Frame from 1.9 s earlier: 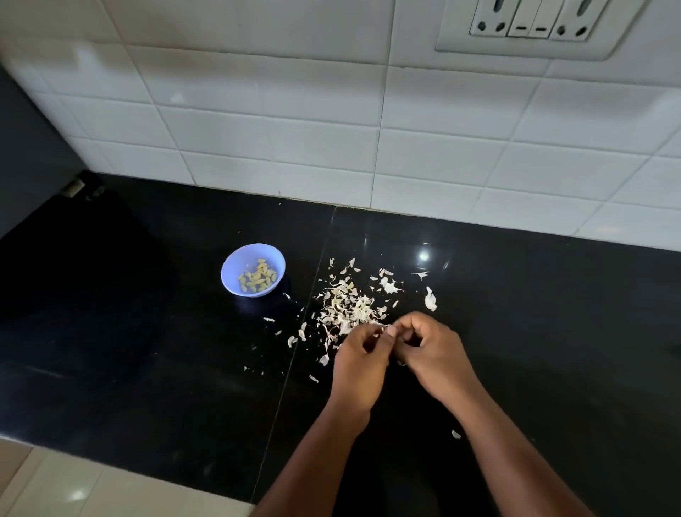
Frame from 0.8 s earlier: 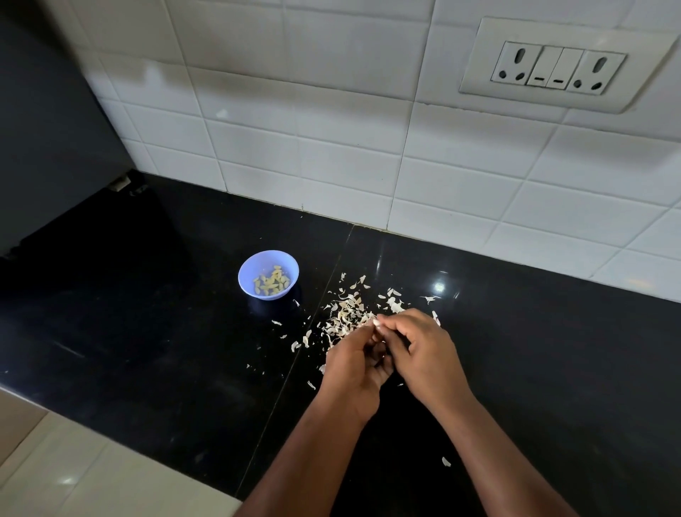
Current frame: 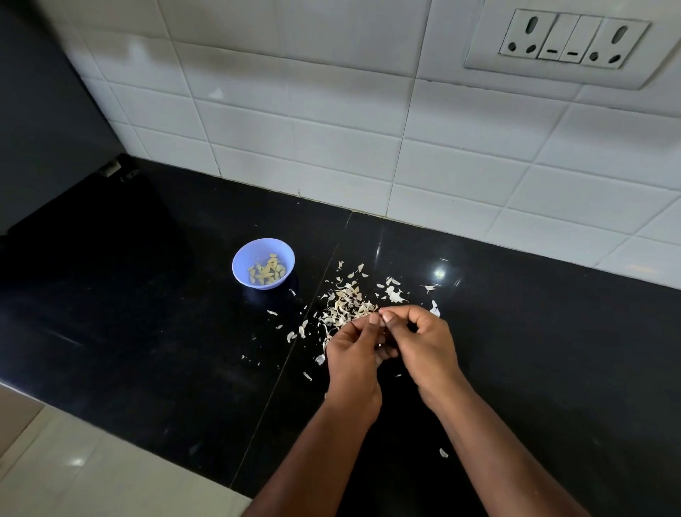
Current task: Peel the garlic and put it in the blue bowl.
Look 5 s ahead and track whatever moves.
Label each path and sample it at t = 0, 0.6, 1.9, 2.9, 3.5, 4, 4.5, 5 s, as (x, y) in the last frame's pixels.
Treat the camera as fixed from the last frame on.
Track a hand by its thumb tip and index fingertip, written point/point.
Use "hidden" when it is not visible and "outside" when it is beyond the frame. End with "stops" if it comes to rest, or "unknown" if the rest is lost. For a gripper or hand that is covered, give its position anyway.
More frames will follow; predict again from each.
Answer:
small garlic clove: (381, 318) (381, 304) (378, 319) (340, 318) (342, 320) (373, 317) (351, 315) (352, 313)
left hand: (376, 319)/(385, 322) (376, 301)/(387, 315) (374, 312)/(373, 318) (340, 313)/(341, 318) (334, 318)/(341, 326) (320, 311)/(327, 328) (351, 308)/(352, 329) (345, 317)/(354, 325)
right hand: (385, 315)/(378, 313) (389, 307)/(383, 299) (380, 319)/(369, 312) (342, 321)/(339, 310) (343, 326)/(339, 316) (372, 321)/(368, 308) (354, 323)/(340, 323) (355, 318)/(353, 313)

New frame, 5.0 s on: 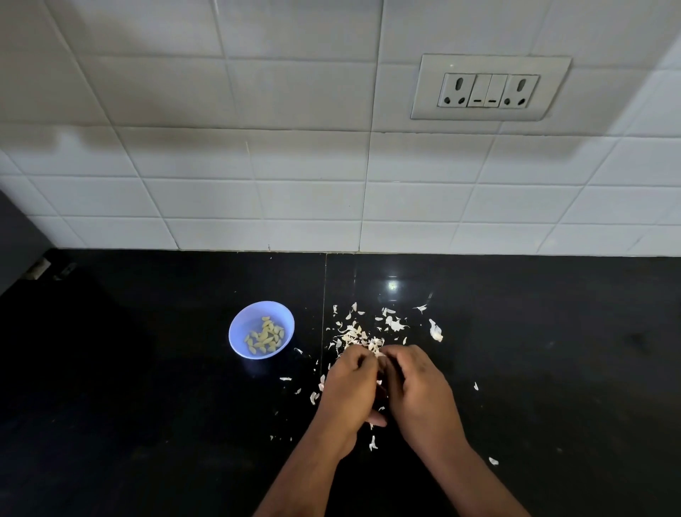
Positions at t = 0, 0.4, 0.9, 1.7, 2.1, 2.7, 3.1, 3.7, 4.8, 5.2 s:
small garlic clove: (379, 355) (376, 357) (394, 355) (383, 367) (387, 367) (396, 372) (391, 378) (378, 376) (390, 368) (380, 368)
left hand: (373, 361)/(384, 366) (372, 358)/(381, 362) (354, 361)/(360, 366) (379, 364)/(381, 367) (378, 365)/(387, 370) (362, 361)/(367, 389) (386, 375)/(395, 391) (372, 378)/(368, 399) (382, 369)/(387, 374) (375, 372)/(377, 375)
right hand: (385, 359)/(379, 354) (383, 363)/(376, 350) (397, 354)/(384, 355) (391, 363)/(385, 359) (394, 362)/(387, 362) (395, 371)/(393, 366) (398, 377)/(397, 369) (386, 374)/(384, 377) (390, 376)/(389, 358) (383, 378)/(379, 363)

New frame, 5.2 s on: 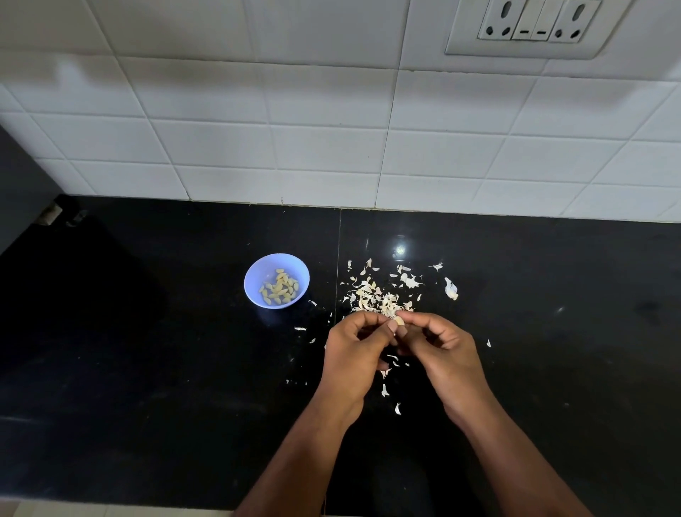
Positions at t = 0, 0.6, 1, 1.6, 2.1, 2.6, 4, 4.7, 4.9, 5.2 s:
small garlic clove: (398, 321) (387, 320) (376, 313) (353, 303) (310, 307) (319, 296) hidden hidden hidden hidden
pile of garlic skins: (376, 300) (376, 300) (376, 300) (376, 300) (376, 300) (376, 300) (376, 300) (376, 300) (376, 300) (388, 289)
left hand: (393, 324)/(394, 327) (381, 316)/(382, 318) (364, 319)/(373, 326) (345, 299)/(348, 320) (302, 297)/(319, 315) (309, 286)/(317, 307) (359, 362)/(352, 363) (325, 338)/(276, 331) (328, 322)/(271, 318) (403, 334)/(364, 308)
right hand: (401, 330)/(397, 315) (396, 325)/(385, 309) (384, 318)/(380, 306) (352, 312)/(336, 297) (330, 299)/(317, 294) (320, 289)/(320, 295) (379, 332)/(369, 328) (407, 306)/(405, 295) (433, 282)/(445, 263) (398, 305)/(392, 282)

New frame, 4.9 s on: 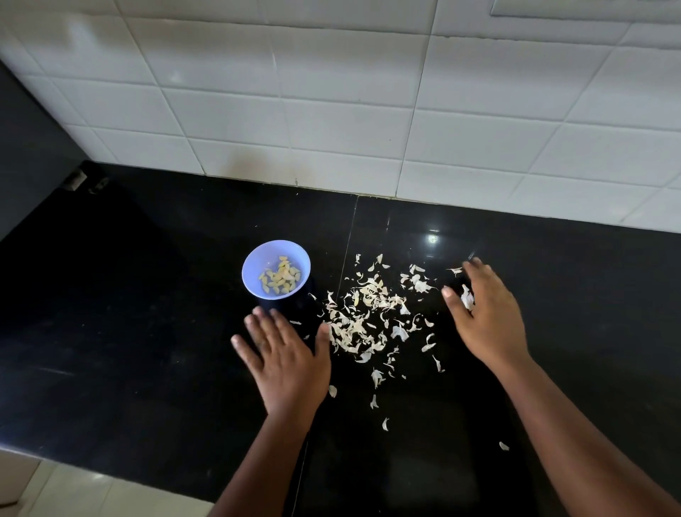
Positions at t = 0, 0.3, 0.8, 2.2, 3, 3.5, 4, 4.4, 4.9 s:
small garlic clove: hidden hidden hidden hidden hidden (396, 298) (373, 309) (361, 314) (369, 315)
pile of garlic skins: (367, 314) (380, 301) (385, 315) (362, 317) stops
left hand: (321, 322)/(266, 309) (400, 346)/(365, 310) (366, 299)/(327, 277) (362, 324)/(349, 349) (360, 291)/(353, 282) (389, 295)/(394, 298) (365, 303)/(369, 305) (353, 311)/(360, 317) (343, 323)/(346, 340)
right hand: (445, 290)/(465, 269) (399, 313)/(399, 285) (397, 268)/(408, 241) (411, 312)/(403, 305) (420, 306)/(417, 305) (401, 301)/(393, 292) (372, 317)/(364, 306) (361, 321)/(352, 311) (367, 318)/(363, 316)

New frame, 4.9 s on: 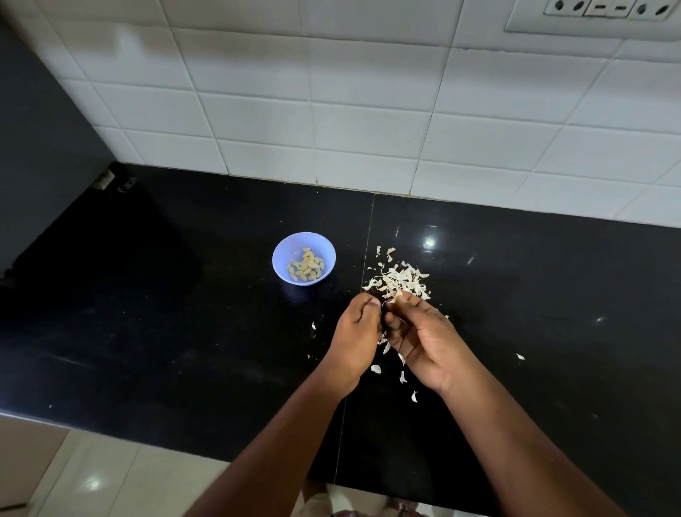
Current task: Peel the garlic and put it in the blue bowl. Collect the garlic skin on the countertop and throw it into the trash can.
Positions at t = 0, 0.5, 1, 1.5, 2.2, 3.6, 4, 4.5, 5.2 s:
small garlic clove: (399, 295) (391, 298) (398, 294) (385, 292) (397, 285) (391, 288) (316, 253) hidden hidden
left hand: (375, 304)/(381, 317) (386, 295)/(391, 319) (386, 294)/(398, 312) (376, 294)/(382, 318) (383, 304)/(393, 303) (355, 309)/(357, 308) (315, 327)/(322, 344) (335, 338)/(329, 349) (358, 334)/(356, 336)
right hand: (396, 298)/(393, 297) (395, 302)/(391, 297) (400, 292)/(392, 298) (392, 295)/(384, 282) (402, 291)/(397, 279) (387, 290)/(382, 284) (320, 255)/(311, 243) (363, 339)/(360, 341) (400, 328)/(395, 319)

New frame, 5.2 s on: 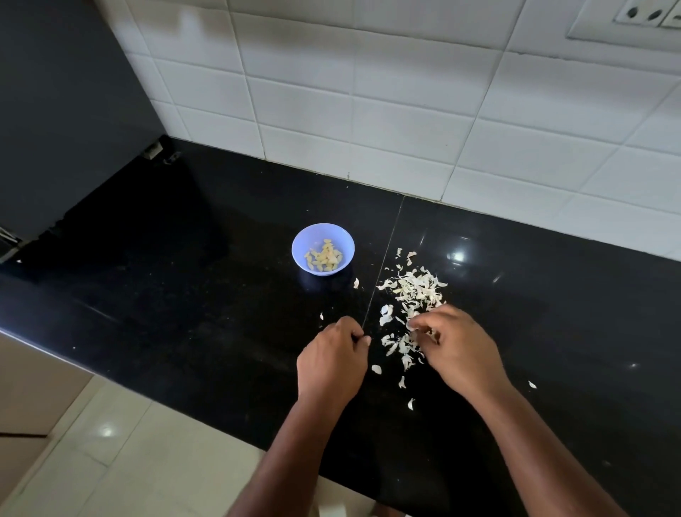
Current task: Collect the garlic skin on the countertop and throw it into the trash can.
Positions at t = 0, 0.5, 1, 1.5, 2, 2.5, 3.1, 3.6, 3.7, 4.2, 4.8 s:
left hand: (364, 332)/(362, 334) (377, 354)/(376, 359) (385, 349)/(392, 349) (367, 341)/(371, 336) (332, 322)/(318, 306) (404, 332)/(368, 298) (393, 346)/(383, 353) (378, 326)/(375, 318) (371, 324)/(366, 316) (391, 321)/(348, 296) (330, 316)/(310, 304)
right hand: (409, 333)/(404, 323) (416, 347)/(411, 342) (446, 324)/(442, 316) (447, 317)/(445, 314) (443, 309)/(436, 305) (421, 280)/(414, 281) (459, 271)/(452, 267) (442, 319)/(436, 313) (434, 337)/(430, 330) (461, 309)/(473, 283) (428, 259)/(431, 240)

